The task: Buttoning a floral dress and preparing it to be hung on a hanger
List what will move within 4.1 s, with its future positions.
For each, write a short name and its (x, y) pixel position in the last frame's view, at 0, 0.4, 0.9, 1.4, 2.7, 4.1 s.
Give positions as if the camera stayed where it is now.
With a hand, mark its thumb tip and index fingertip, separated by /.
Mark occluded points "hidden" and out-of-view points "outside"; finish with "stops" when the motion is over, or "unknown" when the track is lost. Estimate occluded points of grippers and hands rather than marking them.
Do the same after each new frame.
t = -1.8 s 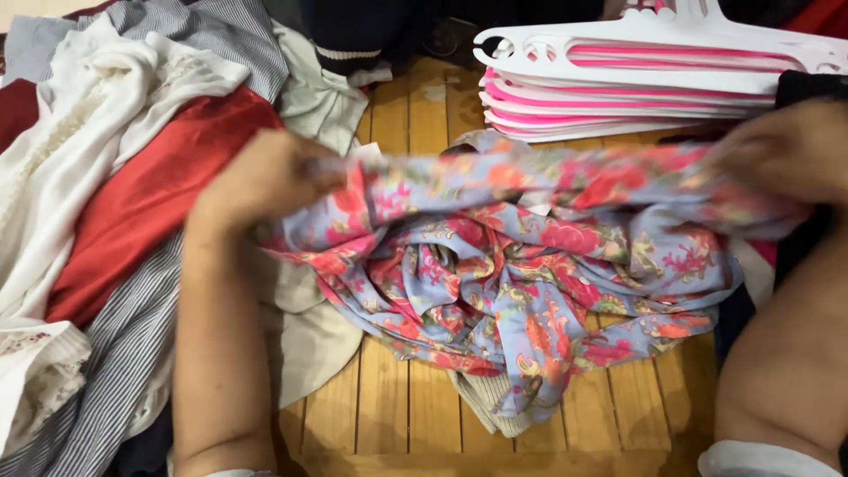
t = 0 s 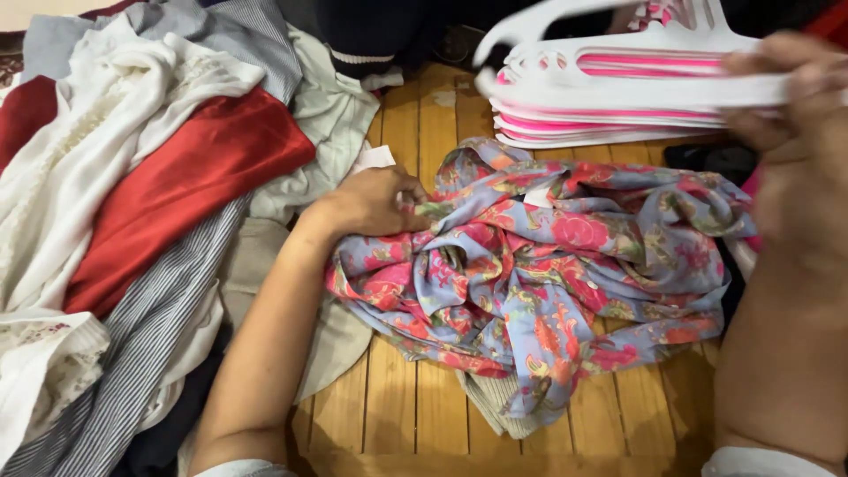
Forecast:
blue floral dress: (530, 272) (526, 278) (524, 258) (488, 258) (461, 282) (454, 276)
white plastic hanger: (742, 46) (729, 61) (734, 83) (640, 110) (550, 249) (529, 248)
left hand: (427, 227)/(423, 206) (435, 227)/(432, 201) (378, 121)/(382, 109) (391, 120)/(392, 122) (462, 235)/(401, 207) (445, 232)/(371, 209)
right hand: (808, 73)/(801, 51) (722, 111)/(737, 120) (770, 133)/(722, 129) (598, 194)/(613, 198) (550, 187)/(530, 167) (549, 200)/(540, 191)

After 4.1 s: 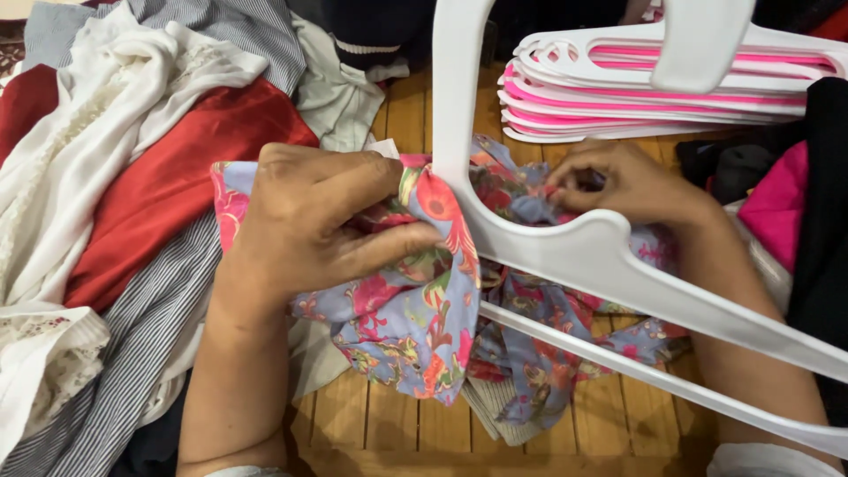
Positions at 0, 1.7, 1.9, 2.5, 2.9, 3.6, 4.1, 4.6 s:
blue floral dress: (457, 278) (501, 227) (482, 213) (491, 205) (503, 256) (503, 256) (504, 260) (497, 261)
white plastic hanger: (537, 258) (470, 86) (456, 62) (445, 70) (555, 133) (534, 144) (520, 180) (541, 179)
left hand: (449, 238)/(372, 212) (419, 114)/(352, 106) (385, 80)/(321, 113) (391, 88)/(342, 107) (490, 160)/(448, 151) (480, 160)/(452, 115) (430, 126)/(424, 124) (439, 126)/(433, 139)
right hand: (557, 200)/(548, 190) (735, 193)/(725, 147) (716, 113)/(732, 82) (553, 337)/(554, 314) (583, 155)/(630, 142) (550, 168)/(601, 145) (609, 145)/(597, 155) (611, 153)/(607, 149)

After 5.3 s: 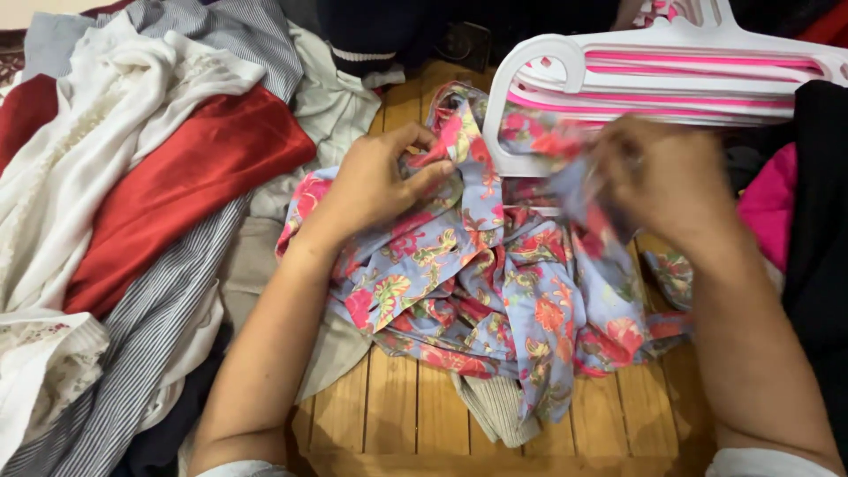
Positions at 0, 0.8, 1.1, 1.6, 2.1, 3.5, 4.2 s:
blue floral dress: (490, 258) (497, 255) (511, 255) (503, 254) (507, 255) (499, 256) (499, 256)
white plastic hanger: (519, 166) (501, 147) stops
left hand: (447, 163)/(436, 155) (500, 235)/(470, 206) (506, 239)/(476, 233) (476, 251)/(473, 259) (482, 258)/(478, 261) (498, 186)/(493, 178) (485, 194)/(480, 185)
right hand: (612, 147)/(608, 140) (559, 181)/(567, 190) (551, 195)/(562, 204) (549, 214)/(566, 214) (552, 194)/(557, 196) (504, 196)/(509, 181) (496, 207)/(499, 203)

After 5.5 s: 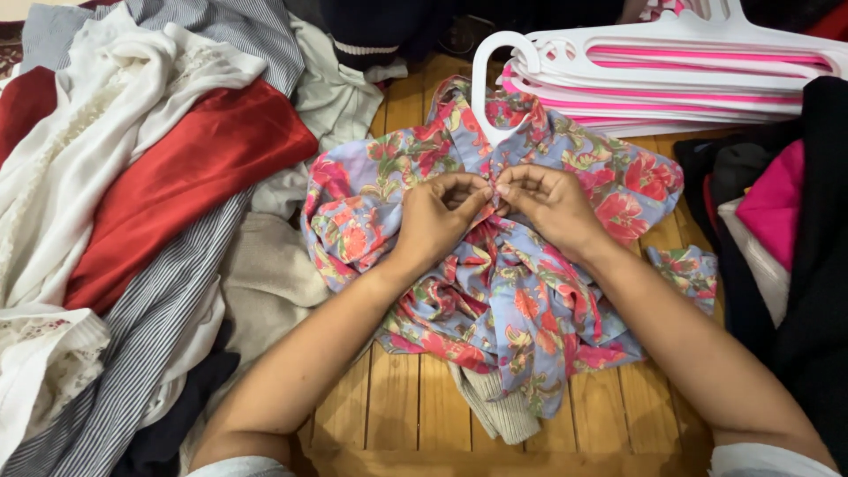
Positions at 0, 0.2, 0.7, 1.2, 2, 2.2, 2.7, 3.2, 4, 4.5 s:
left hand: (494, 193)/(491, 185) (492, 200)/(488, 190) (498, 196)/(493, 178) (485, 244)/(470, 214) (487, 204)/(481, 194) (490, 201)/(488, 186) (492, 181)/(496, 186) (497, 197)/(494, 190) (475, 244)/(464, 209) (468, 236)/(459, 235)
right hand: (504, 183)/(501, 179) (495, 189)/(499, 183) (522, 162)/(520, 151) (520, 235)/(517, 217) (501, 221)/(495, 210) (496, 206)/(494, 193) (501, 184)/(502, 173) (500, 180)/(505, 172) (521, 234)/(513, 217) (499, 302)/(495, 299)

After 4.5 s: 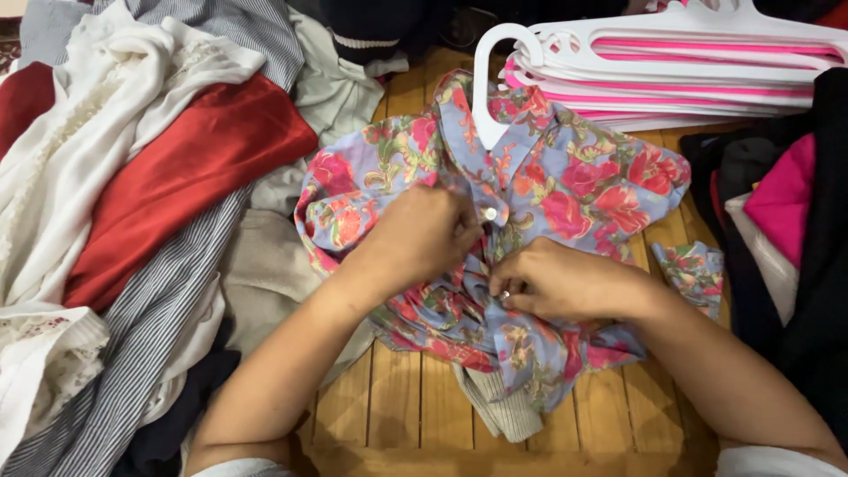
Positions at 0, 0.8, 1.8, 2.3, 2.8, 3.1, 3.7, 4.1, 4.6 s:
left hand: (472, 235)/(463, 234) (472, 258)/(476, 243) (462, 278)/(458, 272) (497, 229)/(503, 213) (497, 250)/(497, 225) (493, 243)/(495, 231) (494, 248)/(503, 232) (501, 258)/(501, 252) (498, 245)/(499, 241)
right hand: (503, 301)/(500, 299) (514, 254)/(508, 248) (498, 284)/(495, 274) (520, 240)/(519, 231) (508, 258)/(509, 248) (514, 256)/(515, 245) (512, 252)/(511, 242) (512, 260)/(516, 253) (514, 247)/(518, 250)

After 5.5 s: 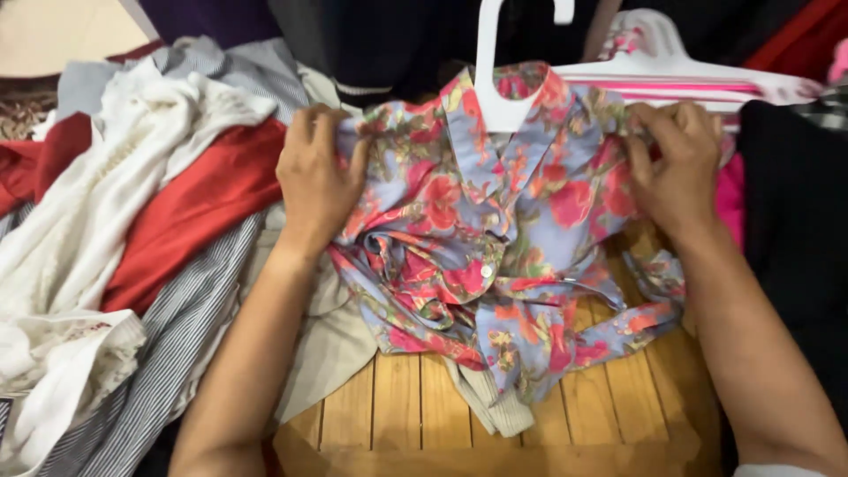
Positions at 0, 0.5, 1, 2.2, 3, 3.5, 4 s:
blue floral dress: (490, 232) (518, 119) (504, 182) (513, 203) (506, 208) (506, 209) (519, 207)
white plastic hanger: (502, 117) outside (524, 41) (518, 114) stops
left hand: (366, 132)/(346, 119) (374, 23)/outside (362, 118)/(335, 76) (469, 237)/(465, 215) (437, 272)/(429, 266) (437, 271)/(436, 271) (521, 269)/(521, 255)
right hand: (633, 133)/(635, 107) outside (645, 48)/(642, 25) (566, 221)/(558, 208) (544, 305)/(535, 309) (537, 314)/(534, 313) (531, 277)/(530, 266)

